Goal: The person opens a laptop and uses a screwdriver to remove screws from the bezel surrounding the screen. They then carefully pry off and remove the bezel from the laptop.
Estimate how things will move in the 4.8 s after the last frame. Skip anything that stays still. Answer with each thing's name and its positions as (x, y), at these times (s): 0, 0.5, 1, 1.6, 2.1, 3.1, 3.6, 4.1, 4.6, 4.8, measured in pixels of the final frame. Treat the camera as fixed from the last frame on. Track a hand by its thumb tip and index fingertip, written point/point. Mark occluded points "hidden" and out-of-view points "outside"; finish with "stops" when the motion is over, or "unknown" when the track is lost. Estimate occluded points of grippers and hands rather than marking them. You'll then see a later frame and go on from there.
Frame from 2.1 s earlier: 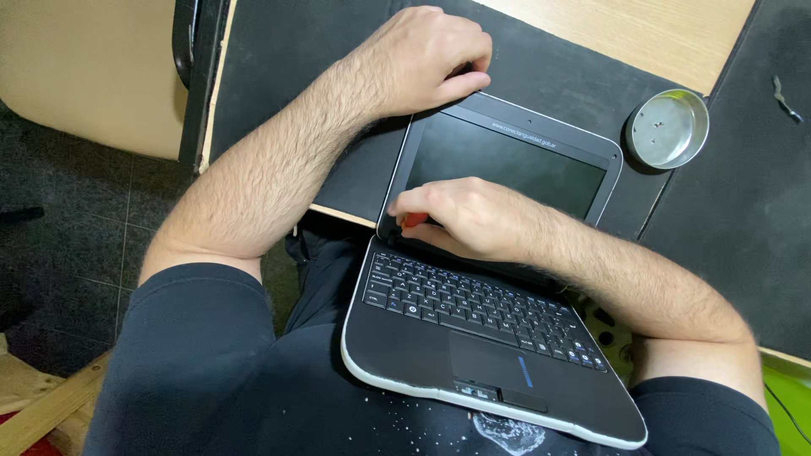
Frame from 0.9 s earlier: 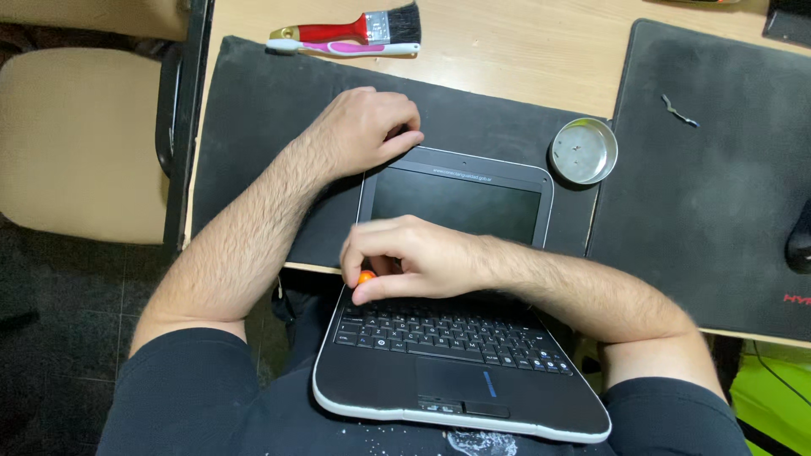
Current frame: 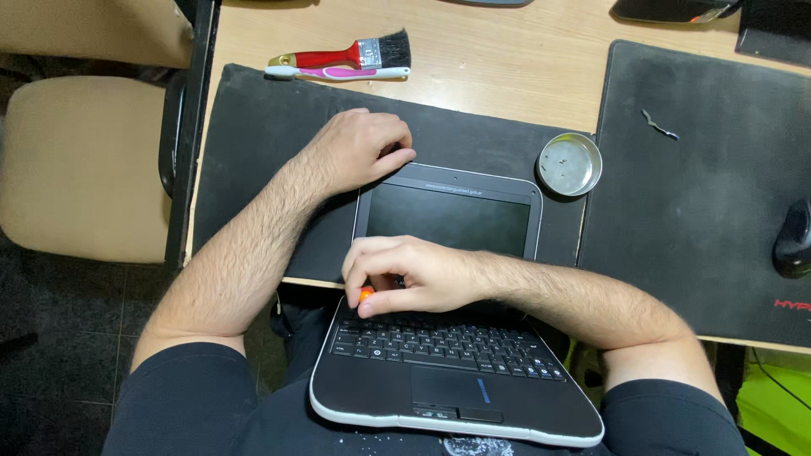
orange screwdriver: (366, 294) (361, 294) (357, 290) (366, 290) (356, 285) (370, 253) (606, 132) (642, 121) (599, 138) (620, 139)
round metal tin: (569, 166) (569, 166) (569, 166) (569, 166) (569, 166) (569, 166) (569, 166) (569, 166) (577, 166) (601, 169)
right hand: (358, 308)/(352, 300) (354, 302)/(349, 298) (354, 291)/(333, 303) (354, 308)/(348, 301) (360, 281)/(330, 290) (368, 254)/(359, 248) (568, 148)/(592, 124) (626, 114)/(622, 124) (560, 198)/(570, 140) (587, 197)/(597, 143)

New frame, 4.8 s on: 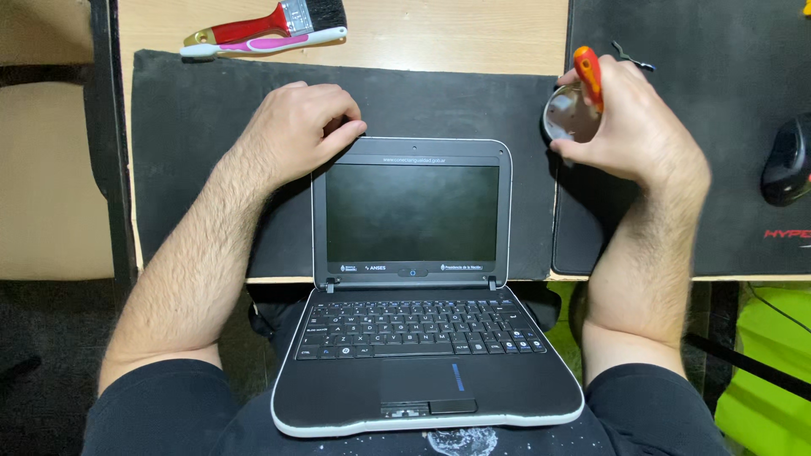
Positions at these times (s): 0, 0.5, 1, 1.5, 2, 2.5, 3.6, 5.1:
orange screwdriver: (590, 79) (600, 67) (556, 110) (550, 113) (545, 118) (534, 126) (560, 105) (565, 105)
round metal tin: (572, 117) (595, 112) stops
left hand: (360, 123)/(349, 127) (383, 141)/(381, 134) (382, 139)/(378, 137) (381, 139)/(378, 137) (381, 140)/(377, 138) (387, 142)/(379, 137) (497, 158)/(473, 140) (495, 168)/(472, 140)
right hand: (561, 149)/(566, 87) (576, 81)/(575, 99) (521, 122)/(566, 90) (514, 121)/(561, 90) (517, 132)/(552, 87) (512, 135)/(539, 108) (529, 118)/(572, 62) (529, 120)/(578, 60)

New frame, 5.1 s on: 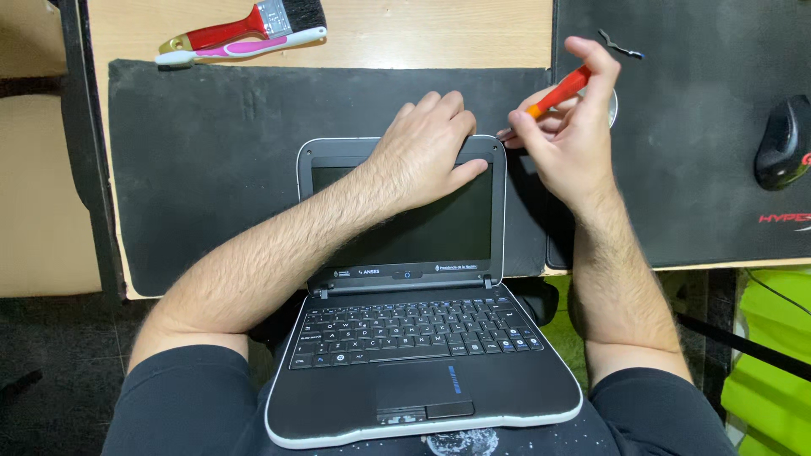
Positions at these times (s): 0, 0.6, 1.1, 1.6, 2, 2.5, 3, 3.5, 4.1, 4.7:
orange screwdriver: (551, 99) (538, 103) (554, 100) (561, 103) (583, 118) (568, 156) (567, 157) (547, 152) (565, 165) (566, 198)
left hand: (485, 165)/(460, 137) (494, 149)/(490, 127) (510, 128)/(500, 126) (498, 127)/(504, 119) (486, 159)/(485, 126) (482, 160)/(476, 141) (482, 156)/(476, 142) (484, 159)/(480, 142) (480, 153)/(485, 139) (476, 148)/(491, 140)
right hand: (516, 116)/(562, 53) (516, 114)/(554, 89) (531, 106)/(570, 85) (530, 113)/(581, 74) (547, 125)/(593, 100) (536, 154)/(578, 150) (532, 154)/(576, 152) (512, 157)/(552, 145) (535, 157)/(579, 152) (537, 192)/(576, 187)

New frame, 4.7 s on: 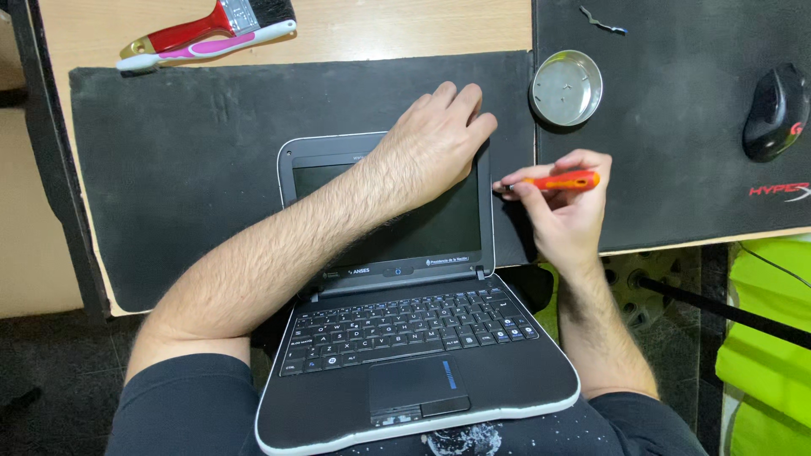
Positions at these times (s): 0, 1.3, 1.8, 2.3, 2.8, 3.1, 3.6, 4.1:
orange screwdriver: (553, 184) (550, 210) (532, 235) (617, 164) (467, 59) (465, 70) (460, 91) (465, 69)
left hand: (459, 138)/(473, 129) (463, 143)/(477, 129) (462, 144)/(476, 129) (500, 205)/(496, 142) (511, 197)/(505, 200) (511, 192)/(508, 199) (516, 200)/(516, 196) (519, 192)/(510, 195)
right hand: (523, 180)/(561, 172) (517, 212)/(555, 203) (496, 239)/(534, 226) (583, 149)/(630, 143) (445, 81)/(465, 50) (442, 89)/(465, 67) (438, 113)/(455, 87) (444, 89)/(459, 71)

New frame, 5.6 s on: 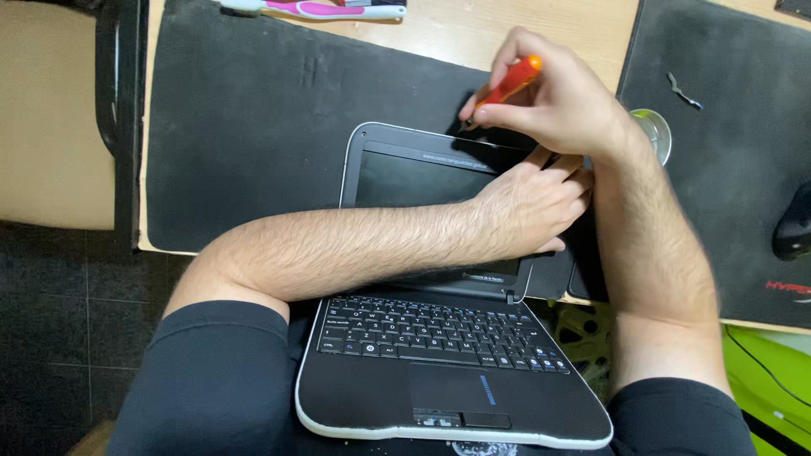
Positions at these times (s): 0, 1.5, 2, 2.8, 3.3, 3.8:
orange screwdriver: (504, 89) (450, 74) (426, 77) (380, 63) outside (353, 89)
left hand: (562, 246)/(579, 190) (551, 218)/(538, 149) (535, 216)/(521, 140) (530, 208)/(508, 130) (456, 123)/(427, 118) (347, 103)/(371, 103)
right hand: (474, 117)/(499, 89) (424, 106)/(428, 86) (402, 113)/(409, 95) (363, 93)/(363, 50) (402, 13)/outside (345, 118)/(332, 56)

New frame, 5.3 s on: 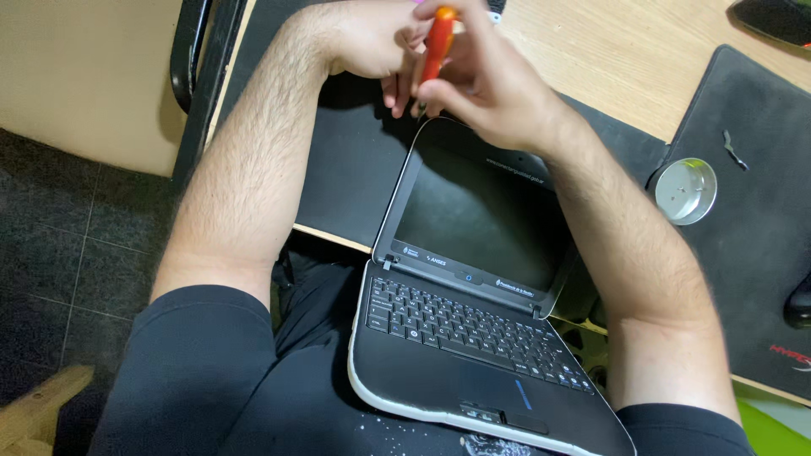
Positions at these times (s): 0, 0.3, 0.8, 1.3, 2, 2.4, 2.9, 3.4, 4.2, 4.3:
orange screwdriver: (435, 53) (422, 105) (401, 132) (391, 141) (381, 162) (376, 179) (370, 201) (381, 200) (632, 294) (628, 297)
left hand: (411, 80)/(435, 105) (413, 105)/(406, 132) (421, 114)/(442, 126) (421, 95)/(445, 124) (426, 109)/(454, 122) (417, 101)/(455, 121) (420, 100)/(455, 121) (415, 96)/(452, 120) (531, 170)/(522, 145) (527, 170)/(518, 146)
right hand: (415, 86)/(422, 23) (415, 131)/(409, 81) (408, 155)/(384, 119) (395, 167)/(370, 123) (385, 190)/(363, 152) (382, 203)/(362, 170) (379, 219)/(360, 195) (375, 227)/(365, 187) (605, 281)/(644, 291) (597, 283)/(640, 293)

